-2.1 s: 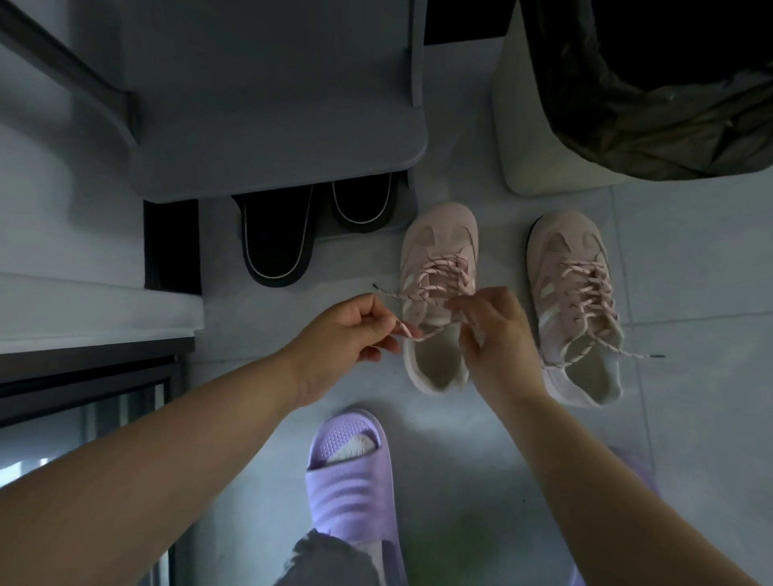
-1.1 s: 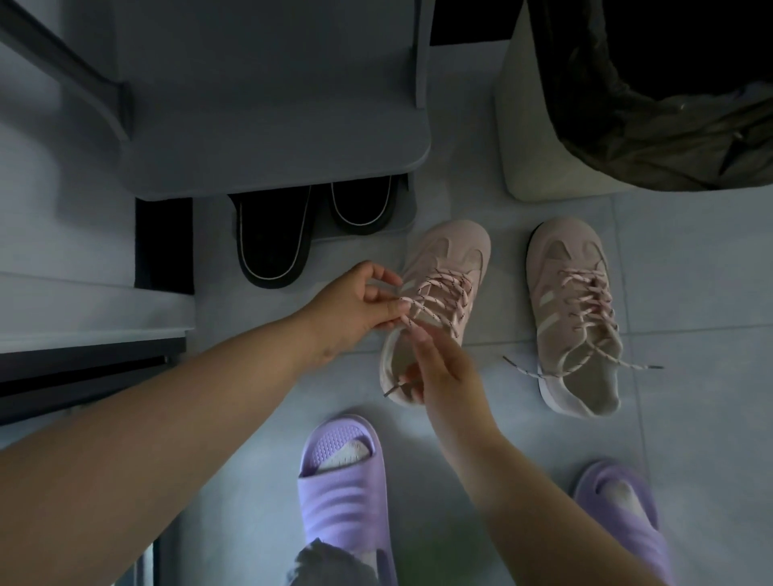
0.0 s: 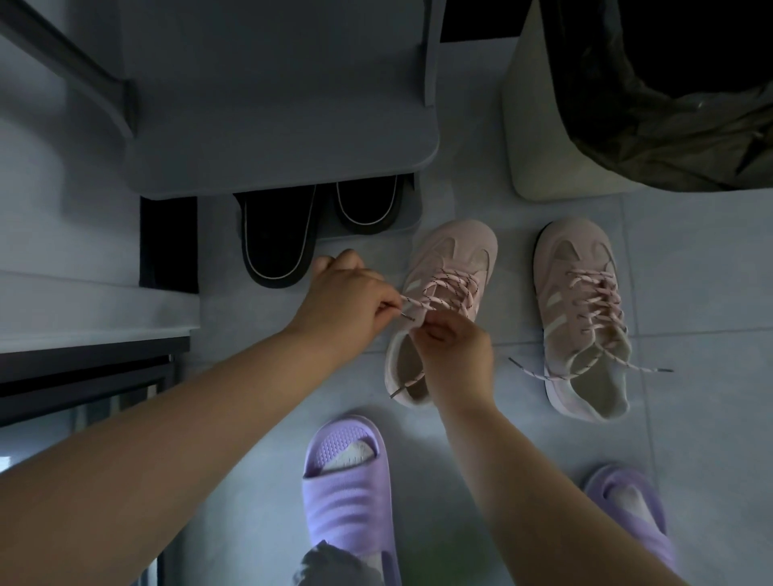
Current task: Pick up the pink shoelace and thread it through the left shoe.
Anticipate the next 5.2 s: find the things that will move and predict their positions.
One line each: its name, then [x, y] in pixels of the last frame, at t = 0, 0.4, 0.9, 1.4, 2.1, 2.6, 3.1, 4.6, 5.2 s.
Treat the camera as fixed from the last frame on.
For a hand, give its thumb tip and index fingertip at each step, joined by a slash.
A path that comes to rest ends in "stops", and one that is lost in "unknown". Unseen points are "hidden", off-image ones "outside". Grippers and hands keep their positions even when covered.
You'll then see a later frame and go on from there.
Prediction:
pink sneaker: [442, 304] [441, 306] [443, 305] [444, 307] [449, 315] [449, 316] [446, 321] stops
pink patterned shoelace: [440, 297] [440, 298] [442, 297] [443, 297] [448, 312] stops
left hand: [404, 311]/[402, 308] [403, 309]/[401, 309] [413, 321]/[404, 325] [404, 339]/[409, 316] [425, 341]/[425, 294] [451, 292]/[445, 287] [446, 277]/[447, 273] [441, 286]/[437, 282] [426, 301]/[428, 293]
right hand: [414, 328]/[410, 319] [413, 331]/[415, 320] [423, 333]/[404, 322] [419, 330]/[405, 328] [465, 331]/[466, 360] [476, 280]/[474, 279] [472, 275]/[466, 272] [488, 299]/[482, 300] [469, 306]/[473, 304]

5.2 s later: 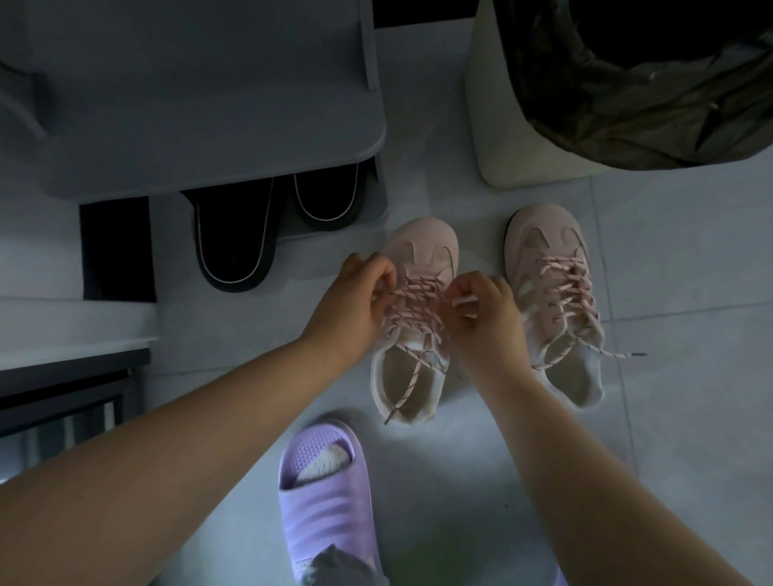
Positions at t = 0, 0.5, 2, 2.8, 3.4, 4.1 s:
left hand: [394, 298]/[394, 290] [418, 301]/[415, 293] [399, 321]/[403, 308] [372, 319]/[364, 326] [391, 348]/[390, 351] [384, 362]/[399, 314]
right hand: [438, 301]/[440, 299] [444, 311]/[439, 306] [413, 341]/[423, 332] [453, 340]/[446, 342] [415, 371]/[412, 359] [431, 355]/[420, 352]

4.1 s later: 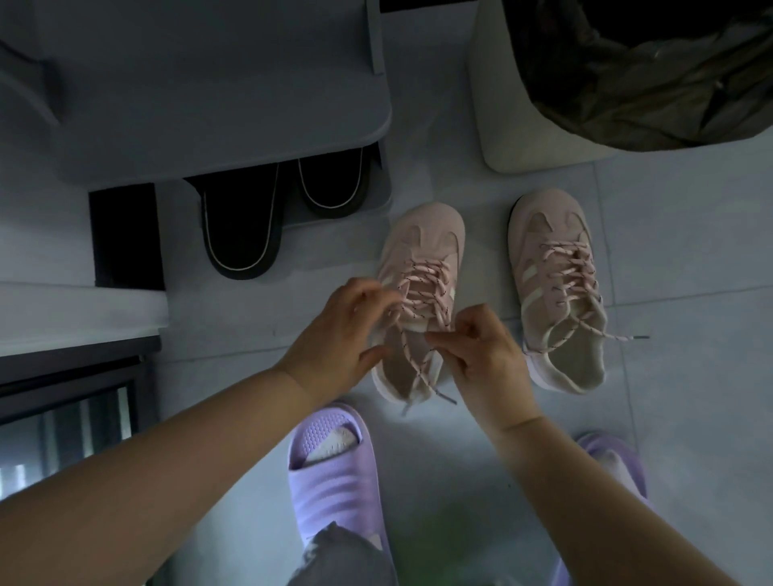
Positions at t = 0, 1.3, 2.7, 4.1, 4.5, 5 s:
left hand: [390, 345]/[405, 297] [401, 327]/[389, 268] [404, 290]/[405, 277] [389, 305]/[383, 304] [409, 323]/[404, 301] [382, 317]/[371, 311]
right hand: [436, 338]/[425, 335] [419, 341]/[427, 350] [442, 282]/[440, 286] [444, 305]/[445, 306] [421, 321]/[429, 304] [438, 320]/[442, 321]

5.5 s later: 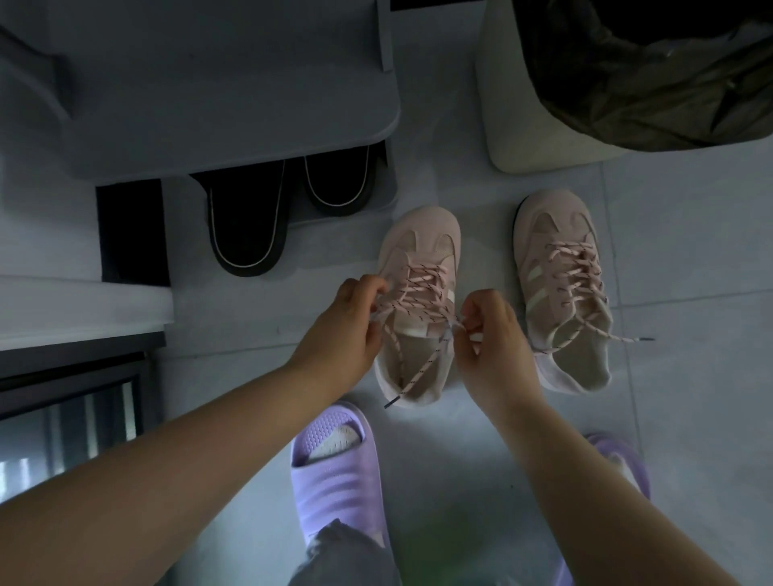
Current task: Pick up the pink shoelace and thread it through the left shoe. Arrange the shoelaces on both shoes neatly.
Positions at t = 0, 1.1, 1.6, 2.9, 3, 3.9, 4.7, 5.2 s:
pink sneaker: [418, 304] [418, 302] [421, 314] [419, 310] [420, 314] [427, 319] [439, 267] [439, 267]
pink sneaker: [562, 291] [562, 291] [562, 291] [562, 291] [562, 291] [562, 291] [527, 300] [508, 311]
pink patterned shoelace: [419, 302] [420, 297] [423, 307] [424, 302] [425, 305] [445, 261] stops
pink patterned shoelace: [577, 283] [577, 283] [577, 283] [577, 283] [577, 283] [577, 283] [536, 287] [517, 296]
left hand: [381, 319]/[384, 285] [399, 356]/[416, 336] [405, 342]/[411, 331] [410, 370]/[401, 372] [412, 365]/[402, 370] [428, 372]/[390, 298] [547, 282]/[533, 225] [509, 268]/[505, 267]
right hand: [460, 327]/[459, 316] [422, 359]/[415, 359] [409, 374]/[398, 370] [427, 342]/[425, 336] [426, 348]/[425, 340] [678, 287]/[656, 250] [568, 335]/[559, 287] [537, 268]/[538, 263]

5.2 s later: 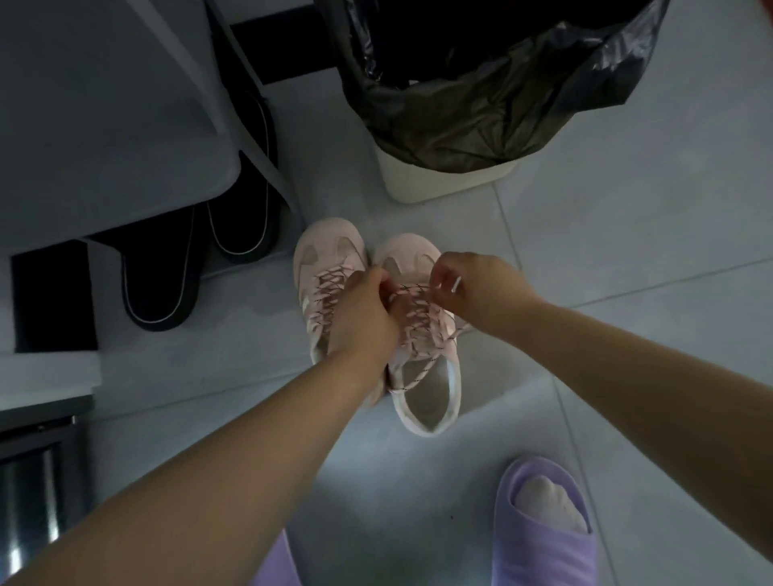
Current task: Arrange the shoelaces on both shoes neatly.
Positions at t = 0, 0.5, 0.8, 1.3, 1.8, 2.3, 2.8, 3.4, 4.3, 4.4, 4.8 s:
left hand: [402, 291]/[396, 290] [401, 302]/[411, 293] [413, 310]/[411, 307] [405, 323]/[409, 306] [399, 321]/[396, 319] [412, 343]/[403, 336] [394, 342]/[387, 344] [417, 362]/[415, 351] [427, 384]/[431, 378] [424, 383]/[435, 358] [424, 347]/[421, 293]
right hand: [428, 288]/[432, 283] [435, 308]/[436, 300] [431, 307]/[430, 301] [437, 323]/[436, 317] [444, 316]/[443, 317] [430, 341]/[431, 329] [441, 340]/[443, 335] [426, 374]/[423, 368] [449, 357]/[451, 354] [451, 359]/[450, 354] [444, 373]/[454, 365]

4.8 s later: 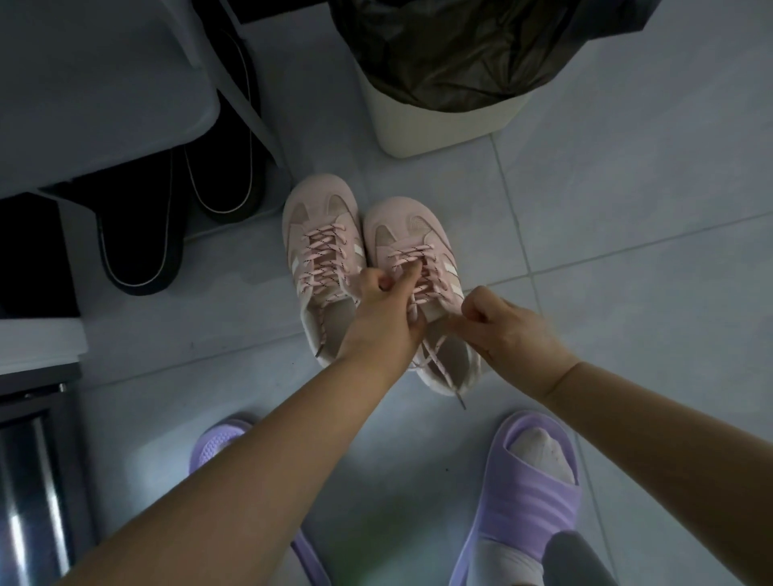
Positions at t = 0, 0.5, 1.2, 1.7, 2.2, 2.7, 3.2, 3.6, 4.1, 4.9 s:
pink sneaker: [326, 266] [326, 266] [326, 266] [326, 266] [329, 278] [331, 283] [328, 283] [329, 282] [330, 281] [320, 282]
pink sneaker: [425, 292] [421, 292] [419, 293] [421, 311] stops
pink patterned shoelace: [322, 257] [322, 257] [322, 257] [322, 257] [328, 270] [333, 275] [329, 276] [328, 274] [331, 278] [321, 276]
pink patterned shoelace: [424, 280] [420, 280] [420, 284] [390, 320] stops
left hand: [421, 306]/[418, 251] [428, 318]/[397, 268] [424, 333]/[396, 269] [281, 253]/[283, 237] [303, 250]/[303, 246] [322, 247]/[320, 238] [315, 257]/[313, 246] [306, 249]/[306, 250] [320, 258]/[318, 239] [308, 274]/[302, 266]
right hand: [443, 330]/[452, 323] [424, 336]/[439, 335] [448, 327]/[447, 331] [355, 238]/[363, 239] [339, 234]/[343, 237] [336, 227]/[334, 230] [331, 241]/[334, 239] [343, 236]/[345, 239] [339, 250]/[342, 250] [331, 269]/[333, 264]

